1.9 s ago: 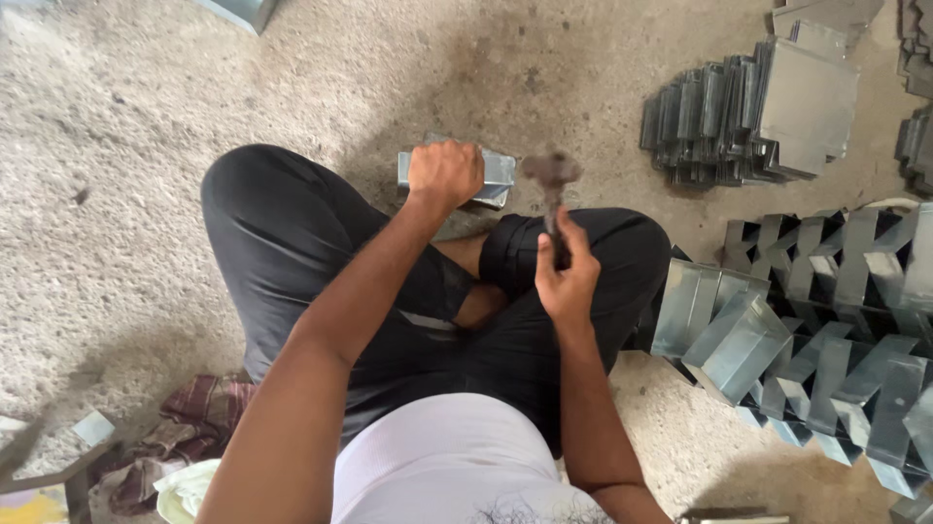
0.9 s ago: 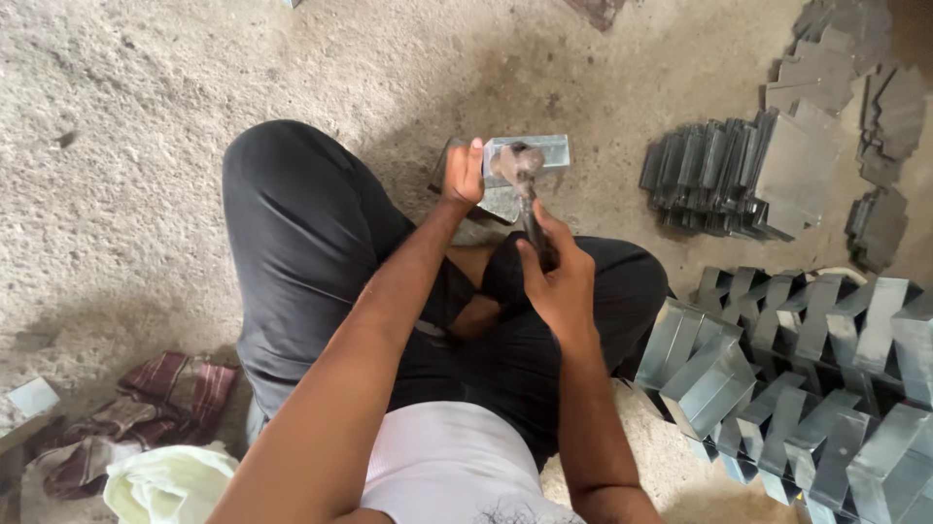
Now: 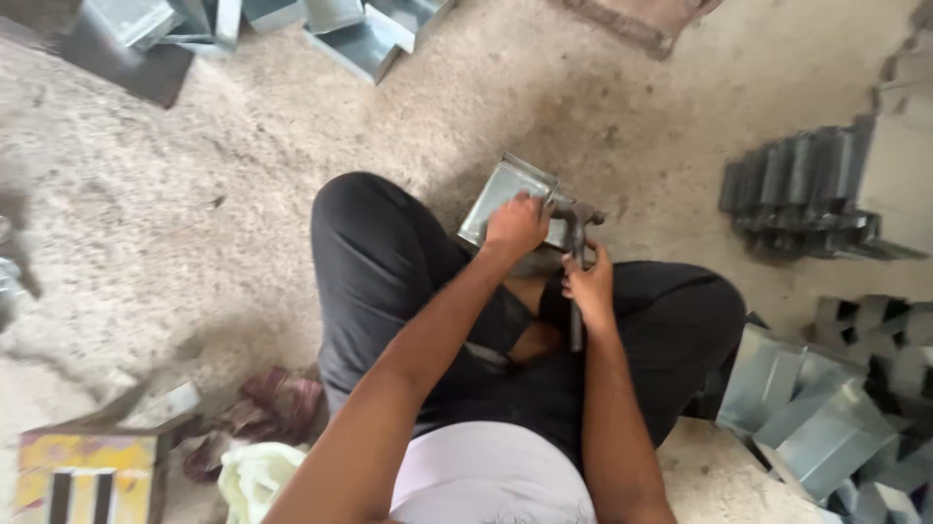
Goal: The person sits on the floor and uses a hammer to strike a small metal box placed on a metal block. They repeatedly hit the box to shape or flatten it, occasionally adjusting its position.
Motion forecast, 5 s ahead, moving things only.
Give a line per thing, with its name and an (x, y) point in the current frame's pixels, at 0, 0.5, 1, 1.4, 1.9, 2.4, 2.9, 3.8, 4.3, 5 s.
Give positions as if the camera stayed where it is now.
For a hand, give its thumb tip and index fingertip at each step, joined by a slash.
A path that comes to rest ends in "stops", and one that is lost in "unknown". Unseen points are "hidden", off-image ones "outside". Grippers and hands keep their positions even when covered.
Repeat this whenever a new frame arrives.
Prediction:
ball-peen hammer: (576, 265) (573, 268) (579, 288) (604, 304) (604, 304) (604, 304) (572, 288) (584, 288) (664, 273) (615, 252)
small sheet-metal box: (510, 202) (495, 168) hidden hidden hidden hidden hidden hidden hidden hidden
small sheet-metal box: (825, 437) (825, 437) (825, 437) (825, 437) (784, 374) (524, 232) (513, 223) (511, 254) (517, 216) (515, 210)
left hand: (537, 214)/(530, 200) (477, 183)/(470, 178) (411, 103)/(393, 64) (473, 178)/(474, 165) (509, 194)/(513, 191) (515, 206)/(522, 188) (510, 192)/(507, 180) (527, 218)/(543, 201) (541, 218)/(544, 207) (543, 212)/(543, 204)
right hand: (564, 257)/(578, 243) (558, 262)/(574, 243) (555, 272)/(566, 256) (742, 359)/(772, 354) (773, 388)/(790, 378) (564, 258)/(569, 246) (559, 272)/(566, 253) (579, 282)/(604, 255) (640, 282)/(690, 258) (609, 259)/(636, 230)

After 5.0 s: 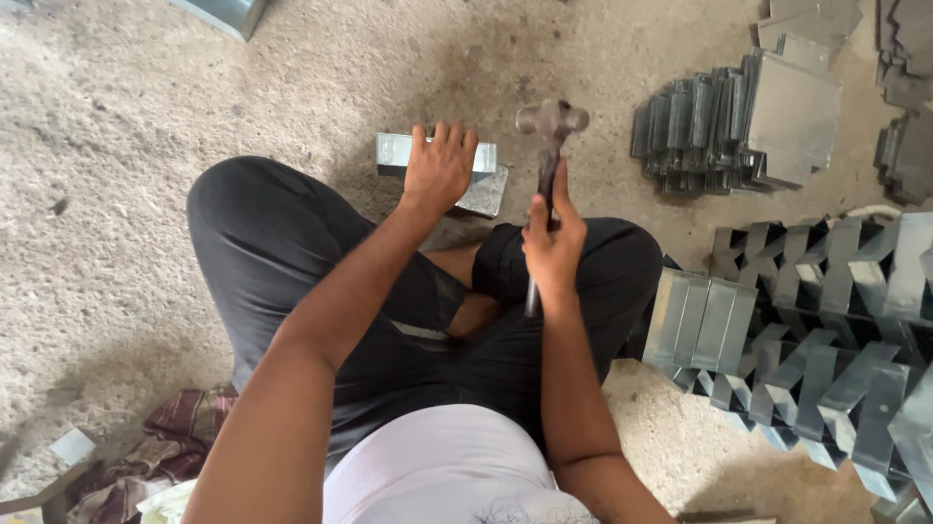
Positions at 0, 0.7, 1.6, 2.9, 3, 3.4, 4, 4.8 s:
ball-peen hammer: (544, 189) (568, 229) (478, 186) (526, 240) (524, 237) (552, 251) (618, 269) (544, 264)
small sheet-metal box: (434, 156) (485, 151) (489, 135) (447, 164) (443, 164) (449, 186) (449, 177) (488, 142)
left hand: (465, 155)/(464, 146) (453, 167)/(450, 141) (461, 164)/(455, 141) (481, 162)/(464, 119) (481, 183)/(469, 145) (480, 163)/(471, 156) (483, 147)/(469, 153) (449, 144)/(449, 140)
right hand: (538, 197)/(562, 164) (551, 251)/(591, 210) (485, 204)/(490, 158) (510, 237)/(530, 215) (513, 242)/(533, 212) (534, 250)/(558, 221) (580, 270)/(607, 247) (537, 289)/(585, 244)

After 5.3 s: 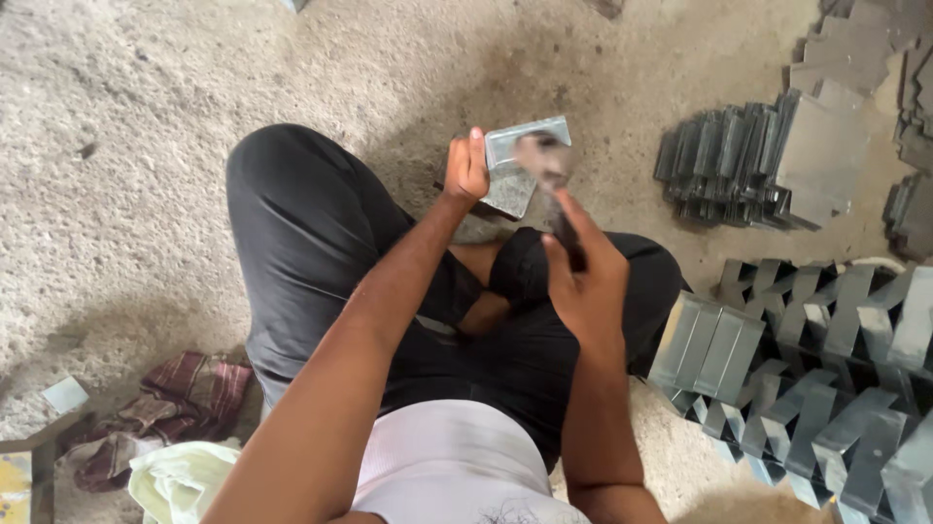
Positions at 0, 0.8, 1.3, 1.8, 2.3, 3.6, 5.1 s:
ball-peen hammer: (561, 218) (549, 238) (548, 241) (547, 250) (549, 247) (558, 219) (541, 244)
small sheet-metal box: (522, 146) (478, 134) (492, 173) (409, 159) (436, 164) (474, 198) (476, 163)
left hand: (480, 141)/(481, 129) (504, 176)/(516, 142) (502, 195)/(526, 182) (480, 115)/(471, 103) (500, 166)/(471, 157) (477, 160)/(504, 152) (500, 157)/(504, 147)
right hand: (550, 235)/(568, 194) (535, 235)/(563, 206) (532, 238)/(560, 214) (533, 243)/(573, 217) (531, 242)/(566, 216) (540, 226)/(566, 193) (527, 247)/(547, 216)

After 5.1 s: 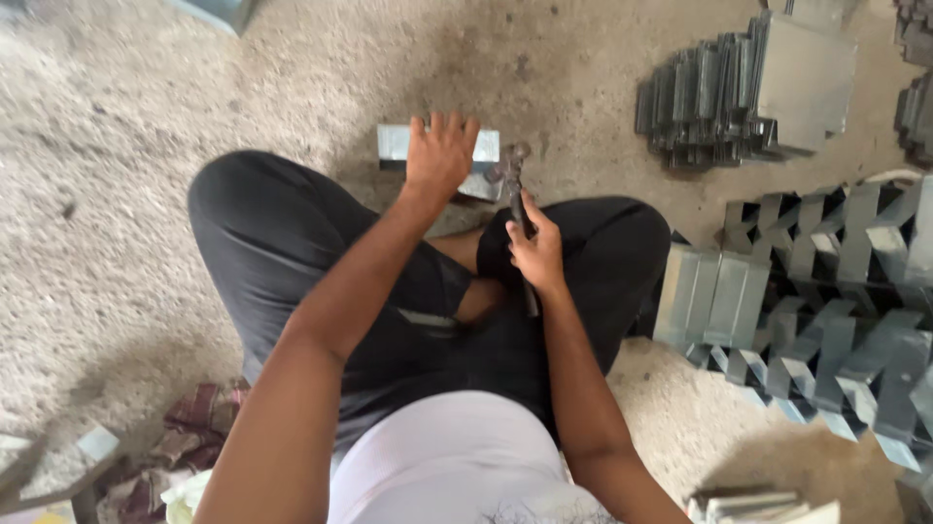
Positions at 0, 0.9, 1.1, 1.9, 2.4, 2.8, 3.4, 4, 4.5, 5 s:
ball-peen hammer: (520, 218) (494, 197) (482, 198) (616, 214) (512, 190) (532, 195) (510, 200) (560, 208) (517, 221) (662, 291)
small sheet-metal box: (437, 147) (484, 130) (495, 133) (494, 128) (502, 141) (498, 139) (442, 119) (436, 123) (474, 122) (501, 139)
left hand: (461, 136)/(463, 125) (454, 161)/(450, 121) (456, 148)/(446, 107) (456, 153)/(451, 125) (461, 158)/(458, 135) (462, 156)/(455, 126) (468, 173)/(466, 146) (469, 121)/(438, 133) (449, 101)/(435, 131) (449, 135)/(452, 145)
right hand: (506, 224)/(522, 188) (483, 226)/(523, 160) (471, 208)/(517, 137) (590, 260)/(641, 204) (499, 217)/(519, 164) (519, 212)/(534, 171) (497, 213)/(513, 179) (541, 235)/(574, 203) (498, 224)/(528, 190) (592, 291)/(648, 298)

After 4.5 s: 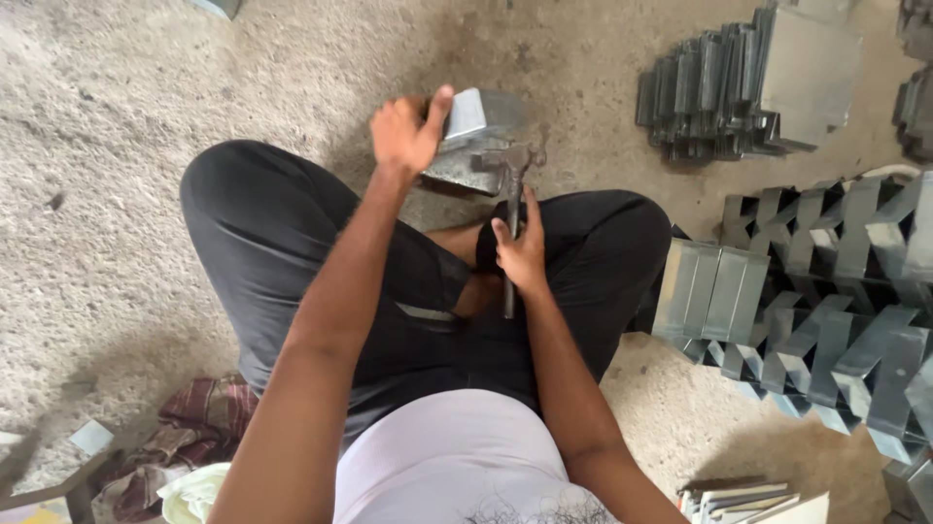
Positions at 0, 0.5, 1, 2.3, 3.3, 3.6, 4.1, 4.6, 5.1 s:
ball-peen hammer: (513, 218) (657, 289) (587, 205) (515, 181) (496, 205) (503, 204) (513, 212) (513, 212) (512, 200)
small sheet-metal box: (469, 119) (498, 136) (486, 123) (448, 163) hidden hidden hidden hidden hidden
small sheet-metal box: (685, 290) (685, 290) (685, 290) (685, 290) (685, 290) (685, 290) (700, 287) (554, 216) (425, 160)
left hand: (444, 98)/(430, 129) (445, 132)/(448, 142) (439, 130)/(446, 145) (490, 176)/(462, 104) outside (300, 76)/(308, 80) (355, 82)/(356, 73) (430, 123)/(458, 129) (412, 115)/(396, 97)
right hand: (494, 221)/(525, 187) (586, 289)/(642, 296) (539, 251)/(584, 223) (514, 197)/(533, 159) (482, 214)/(501, 194) (526, 220)/(531, 210) (658, 304)/(662, 287) (596, 254)/(591, 247) (504, 203)/(529, 164)

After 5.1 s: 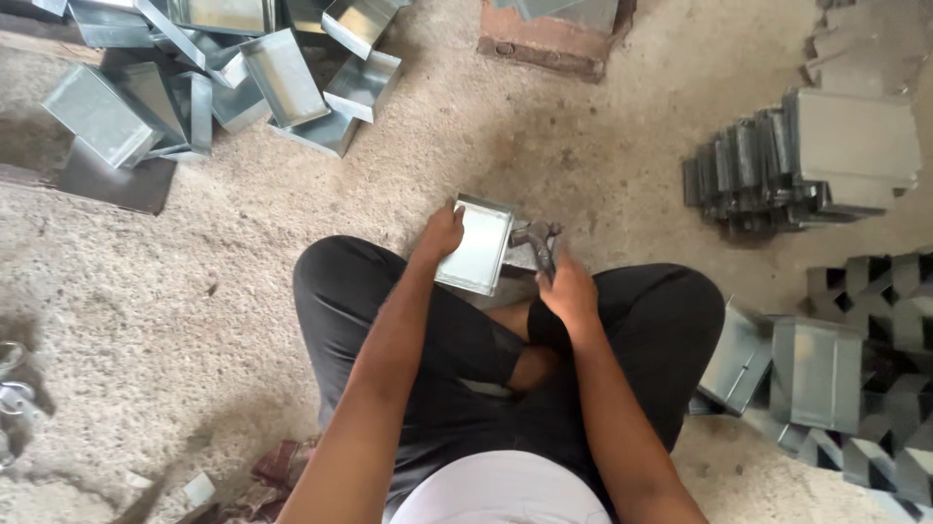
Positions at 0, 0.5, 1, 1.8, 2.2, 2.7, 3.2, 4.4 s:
ball-peen hammer: (548, 274) (570, 265) (556, 272) (583, 242) (509, 235) (516, 233) (583, 251) (592, 289)
small sheet-metal box: (474, 245) (490, 256) (488, 261) (530, 216) (528, 207) (533, 208) (495, 227) (485, 235)
left hand: (463, 209)/(452, 197) (484, 225)/(504, 209) (492, 231)/(506, 214) (501, 236)/(493, 216) (507, 233)/(491, 207) (506, 228)/(493, 206) (474, 220)/(462, 196) (530, 211)/(516, 219)
right hand: (541, 277)/(563, 242) (553, 264)/(580, 228) (543, 270)/(564, 237) (565, 263)/(612, 215) (514, 258)/(523, 211) (516, 261)/(513, 212) (569, 267)/(592, 229) (573, 303)/(603, 268)

